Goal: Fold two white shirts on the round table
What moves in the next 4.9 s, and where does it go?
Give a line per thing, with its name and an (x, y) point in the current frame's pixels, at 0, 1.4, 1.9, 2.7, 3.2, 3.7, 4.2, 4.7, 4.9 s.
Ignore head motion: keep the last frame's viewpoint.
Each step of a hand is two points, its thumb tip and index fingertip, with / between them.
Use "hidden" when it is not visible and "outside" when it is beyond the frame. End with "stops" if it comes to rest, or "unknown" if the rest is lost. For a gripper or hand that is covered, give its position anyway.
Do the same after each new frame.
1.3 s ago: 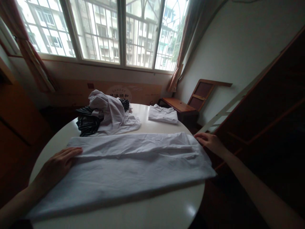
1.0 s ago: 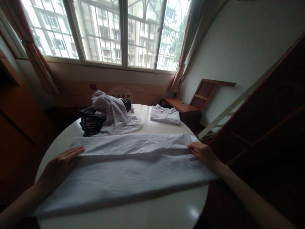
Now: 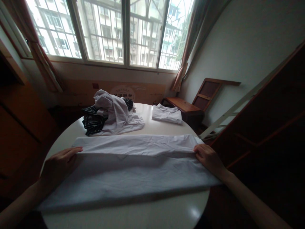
left hand: (77, 154)/(81, 151) (120, 162)/(125, 158) (116, 153)/(120, 151) (82, 161)/(91, 152) (74, 161)/(80, 151) (79, 155)/(85, 152) (138, 150)/(140, 142) (96, 150)/(96, 141) (90, 149)/(88, 140)
right hand: (198, 152)/(196, 153) (161, 160)/(155, 157) (166, 152)/(160, 152) (174, 156)/(165, 152) (196, 157)/(192, 153) (193, 152)/(189, 152) (140, 151)/(139, 141) (158, 152)/(159, 142) (176, 148)/(177, 141)

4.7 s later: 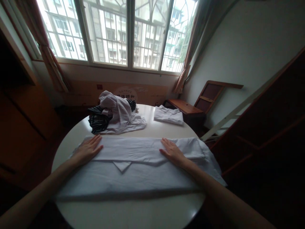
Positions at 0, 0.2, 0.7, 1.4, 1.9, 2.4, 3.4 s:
white collared shirt: (138, 167) (139, 167) (137, 167) (132, 160) (131, 159) stops
left hand: (102, 147)/(102, 138) (97, 146)/(94, 138) (93, 142)/(86, 136) (89, 140)/(86, 133) (102, 149)/(102, 140) (103, 148)/(102, 140) (79, 150)/(71, 144)
right hand: (160, 150)/(161, 141) (178, 148)/(178, 141) (189, 142)/(194, 140) (157, 132)/(158, 125) (168, 142)/(166, 136) (184, 137)/(185, 141) (181, 141)/(176, 138)

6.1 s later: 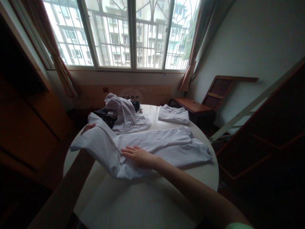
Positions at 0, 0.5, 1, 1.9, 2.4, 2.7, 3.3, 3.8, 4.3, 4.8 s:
white collared shirt: (143, 149) (163, 150) (161, 151) (158, 152) stops

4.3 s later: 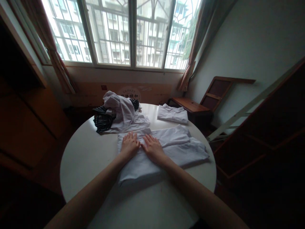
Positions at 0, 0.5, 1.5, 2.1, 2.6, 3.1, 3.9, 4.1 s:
left hand: (138, 141)/(137, 134) (141, 168)/(140, 151) (120, 180)/(134, 168) (119, 197)/(124, 186) (128, 128)/(125, 132) (128, 130)/(125, 133) (142, 144)/(139, 136) (142, 144)/(139, 136)

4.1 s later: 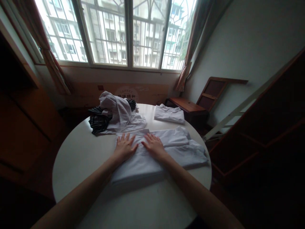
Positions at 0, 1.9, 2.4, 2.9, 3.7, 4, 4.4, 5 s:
white collared shirt: (155, 155) (144, 145) (133, 155) (134, 155) (133, 161) (134, 162) (134, 161) (135, 160)
left hand: (138, 144)/(135, 136) (156, 176)/(157, 158) (152, 197)/(156, 168) (144, 186)/(154, 169) (115, 179)/(121, 184) (111, 167)/(114, 172) (111, 166)/(113, 173) (116, 146)/(118, 145)
right hand: (142, 142)/(144, 136) (145, 124)/(148, 122) (114, 145)/(117, 146) (134, 131)/(135, 128) (156, 158)/(156, 159) (155, 159)/(156, 162) (157, 171)/(154, 167) (152, 148)/(151, 148)

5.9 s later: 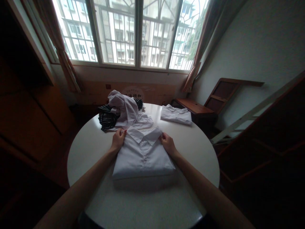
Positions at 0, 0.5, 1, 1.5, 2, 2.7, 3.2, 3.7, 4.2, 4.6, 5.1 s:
white collared shirt: (144, 152) (144, 153) (147, 154) (147, 155) (147, 156) (147, 149) (151, 150) (150, 149) (150, 149) (149, 154) (149, 153)
left hand: (126, 131)/(125, 133) (126, 130)/(127, 135) (135, 130)/(134, 133) (136, 132)/(134, 134) (130, 130)/(127, 137) (130, 129)/(128, 129) (132, 127)/(134, 128) (119, 121)/(132, 126) (130, 126)/(130, 126) (131, 131)/(130, 132) (133, 131)/(131, 132)
right hand: (159, 136)/(158, 138) (163, 131)/(160, 137) (160, 131)/(160, 131) (158, 132)/(160, 135) (164, 132)/(165, 141) (164, 131)/(166, 131) (168, 128)/(167, 126) (171, 125)/(167, 127) (171, 126)/(168, 126) (165, 134)/(165, 133) (167, 130)/(167, 131)

